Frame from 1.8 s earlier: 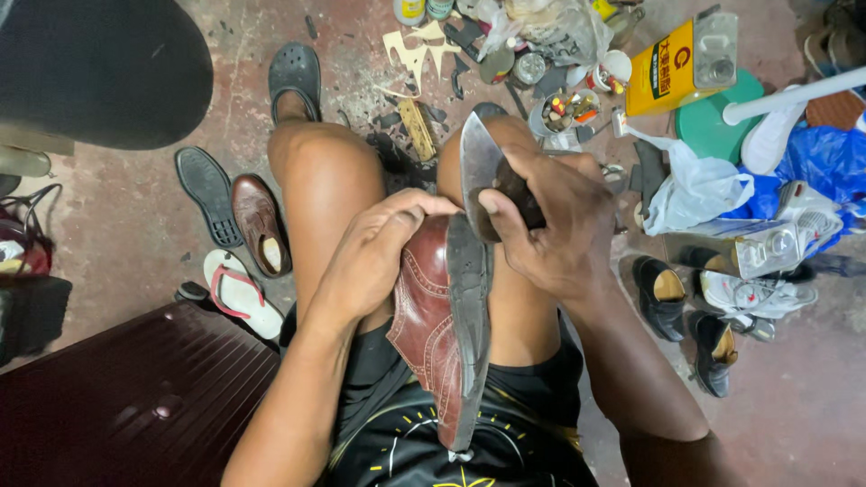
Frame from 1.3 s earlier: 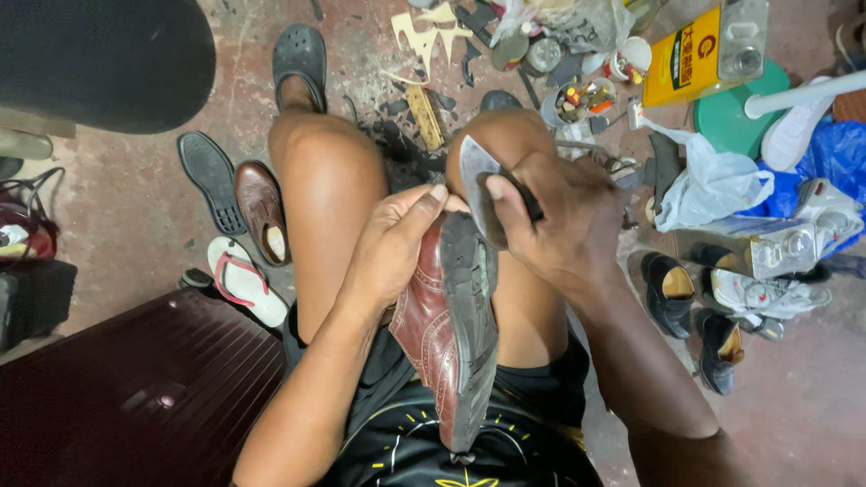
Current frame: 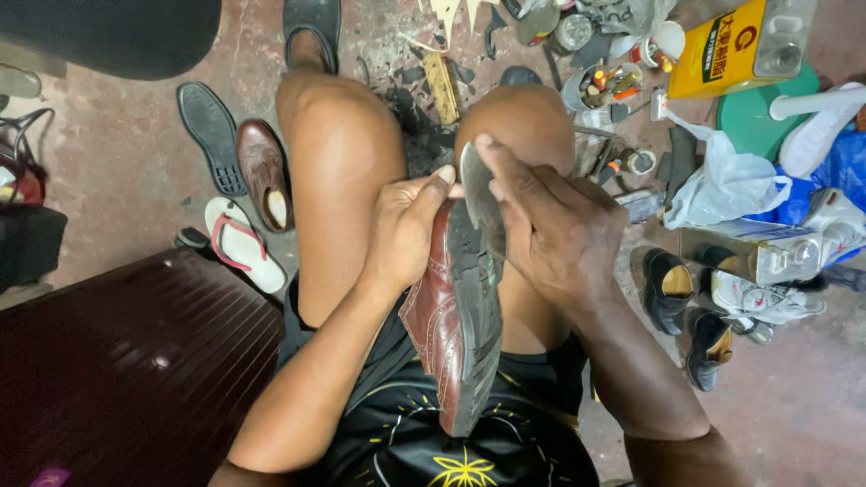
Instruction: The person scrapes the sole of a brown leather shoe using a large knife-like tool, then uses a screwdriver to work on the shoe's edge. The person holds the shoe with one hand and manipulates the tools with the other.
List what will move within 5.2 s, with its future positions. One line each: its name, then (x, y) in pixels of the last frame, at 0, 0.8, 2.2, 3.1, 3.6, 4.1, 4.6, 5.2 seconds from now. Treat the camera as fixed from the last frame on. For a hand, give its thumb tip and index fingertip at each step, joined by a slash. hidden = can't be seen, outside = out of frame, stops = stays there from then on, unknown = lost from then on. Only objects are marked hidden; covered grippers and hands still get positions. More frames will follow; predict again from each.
brown leather shoe with worn black sole: (455, 308) (466, 317) (463, 326) (458, 323) (460, 332) (446, 327) (463, 322) (435, 337)
large curved-blade knife: (483, 198) (503, 247) (492, 252) (493, 265) (470, 205) (470, 248) (531, 267) (540, 310)
left hand: (448, 175)/(478, 194) (463, 184)/(491, 208) (450, 187)/(473, 220) (456, 183)/(487, 211) (446, 191)/(470, 220) (446, 176)/(475, 205) (445, 180)/(487, 212) (405, 183)/(452, 214)
right hand: (497, 189)/(493, 146) (518, 230)/(492, 203) (516, 222)/(498, 195) (513, 240)/(480, 222) (503, 195)/(483, 157) (492, 227)/(460, 210) (563, 251)/(540, 227) (524, 399)/(523, 237)

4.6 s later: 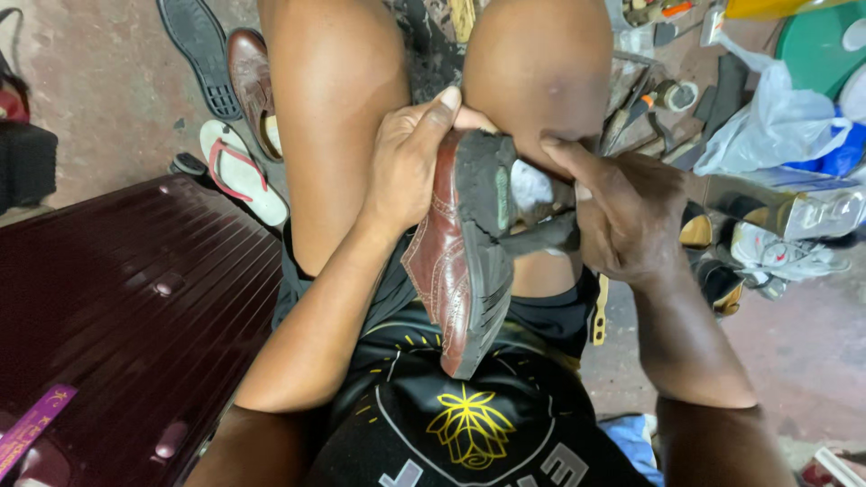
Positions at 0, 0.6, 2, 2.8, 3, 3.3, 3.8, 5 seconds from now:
brown leather shoe with worn black sole: (463, 250) (432, 262) (111, 318) (428, 179) (458, 154) (465, 136) (343, 79) (348, 282)
large curved-blade knife: (539, 192) (543, 232) (248, 215) (518, 165) (543, 143) (553, 130) (458, 189) (401, 113)
left hand: (450, 91)/(495, 132) (402, 89)/(456, 129) outside/(46, 133) outside outside outside/(401, 48) outside (288, 156)/(337, 150)
right hand: (576, 175)/(552, 148) (516, 320)/(532, 155) (200, 272)/(237, 125) (493, 180)/(474, 117) (520, 158)/(495, 94) (530, 137)/(518, 86) (479, 126)/(428, 122) (400, 66)/(439, 97)

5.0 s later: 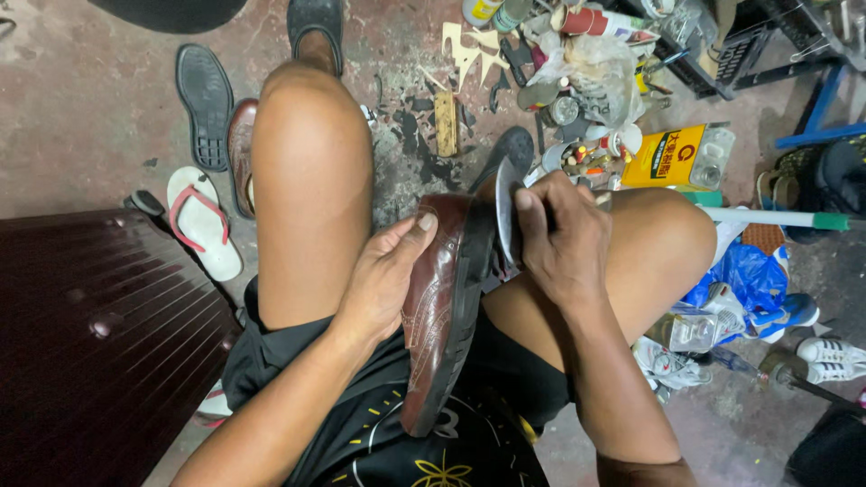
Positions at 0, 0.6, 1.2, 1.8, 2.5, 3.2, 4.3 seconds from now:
brown leather shoe with worn black sole: (444, 308) (488, 339) (484, 323) (500, 317) (489, 313) (500, 308) (490, 309)
large curved-blade knife: (510, 212) (573, 245) (524, 203) (540, 220) (543, 206) (547, 255) (527, 257)
left hand: (426, 221)/(452, 223) (484, 245)/(515, 250) (458, 224)/(487, 230) (475, 221)/(509, 232) (461, 222)/(485, 221) (470, 222)/(497, 220) (464, 220)/(493, 218)
right hand: (522, 191)/(531, 209) (571, 227)/(610, 244) (521, 203)/(564, 211) (539, 221)/(573, 225) (552, 206)/(555, 162) (555, 247)/(536, 219) (536, 243)/(517, 221)

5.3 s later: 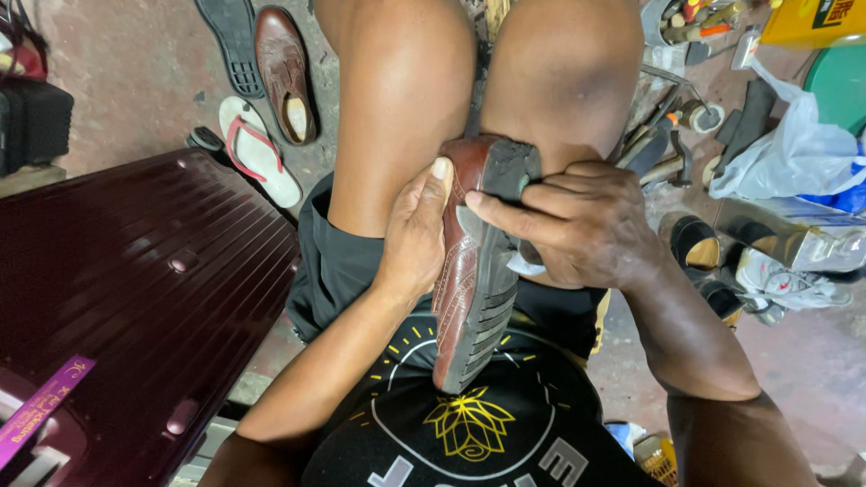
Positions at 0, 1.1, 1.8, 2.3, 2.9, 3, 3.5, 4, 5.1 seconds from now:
brown leather shoe with worn black sole: (478, 265) (477, 263) (476, 255) (479, 253) (485, 246) (485, 240) (452, 187) (293, 28) outside
large curved-blade knife: (503, 248) (496, 240) (545, 232) (498, 271) (517, 282) (523, 286) (531, 241) (490, 133) (500, 57)
left hand: (438, 164)/(483, 164) (433, 170)/(471, 178) (435, 164)/(473, 155) (428, 163)/(464, 174) (439, 147)/(478, 133) (441, 140)/(481, 117) outside outside outside
right hand: (509, 254)/(475, 205) (534, 225)/(528, 215) (518, 208)/(527, 207) (518, 246)/(526, 244) (528, 247)/(540, 246) (527, 240)/(533, 237) (496, 218)/(575, 231) (501, 81)/(492, 128) (508, 52)/(512, 14)

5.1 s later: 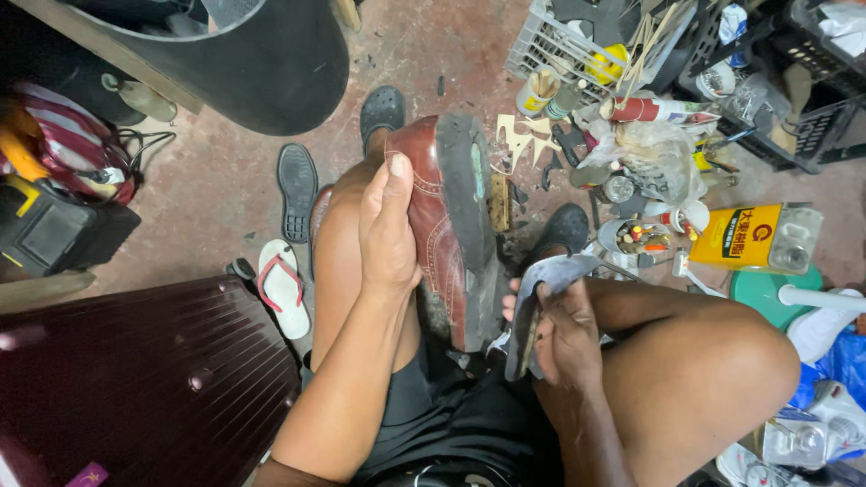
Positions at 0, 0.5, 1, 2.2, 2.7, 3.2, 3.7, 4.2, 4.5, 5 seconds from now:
brown leather shoe with worn black sole: (449, 227) (438, 204) (458, 243) (419, 255) (426, 242) (450, 232) (469, 238) (504, 248) (510, 267) (548, 303)
large curved-blade knife: (539, 291) (545, 300) (540, 304) (518, 299) (520, 299) (514, 304) (527, 312) (559, 318) (594, 332) (633, 357)
left hand: (394, 162)/(436, 143) (417, 181)/(432, 159) (428, 177)/(457, 171) (337, 162)/(394, 147) (345, 156)/(407, 131) (414, 172)/(442, 173) (461, 205)/(464, 200) (506, 265)/(492, 256) (524, 354)/(534, 307) (588, 398)/(588, 350)
right hand: (545, 290)/(547, 267) (532, 287)/(525, 261) (517, 291)/(509, 274) (497, 291)/(490, 274) (498, 299)/(499, 287) (493, 307)/(487, 276) (512, 312)/(512, 280) (556, 306)/(525, 289) (582, 323)/(559, 299) (622, 338)/(593, 312)

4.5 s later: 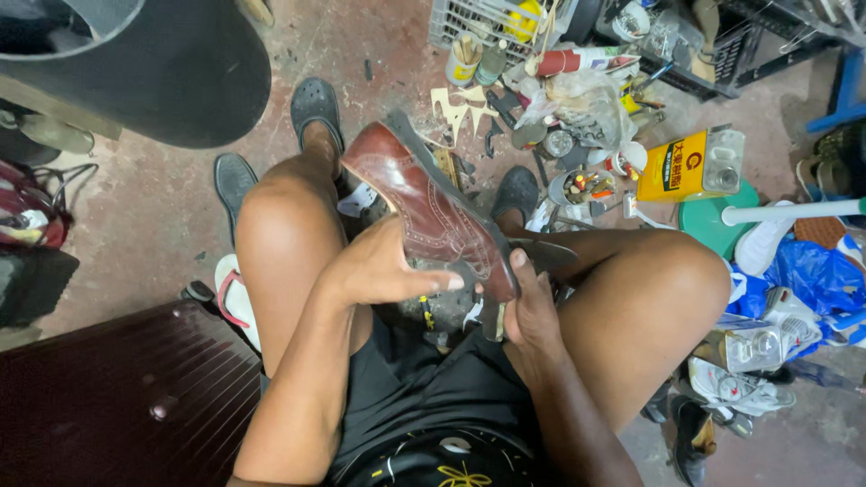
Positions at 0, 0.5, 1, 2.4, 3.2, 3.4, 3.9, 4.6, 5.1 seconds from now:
brown leather shoe with worn black sole: (433, 210) (460, 227) (444, 243) (434, 239) (412, 229) (417, 233) (423, 234) (423, 222) (445, 248)
large curved-blade knife: (530, 261) (569, 276) (735, 423) (531, 308) (518, 306) (511, 285) (518, 313) (509, 276) (521, 286)
left hand: (453, 287)/(458, 241) (516, 312)/(509, 266) (502, 343)/(490, 273) (503, 324)/(492, 293) (488, 311)/(479, 288) (495, 314)/(483, 287) (498, 318)/(489, 293) (503, 305)/(492, 273) (512, 329)/(502, 299)
right hand: (515, 254)/(494, 239) (553, 259)/(526, 242) (696, 391)/(671, 333) (549, 292)/(526, 256) (534, 289)/(512, 250) (534, 283)/(512, 245) (527, 291)/(506, 254) (524, 280)/(509, 232) (538, 318)/(525, 264)

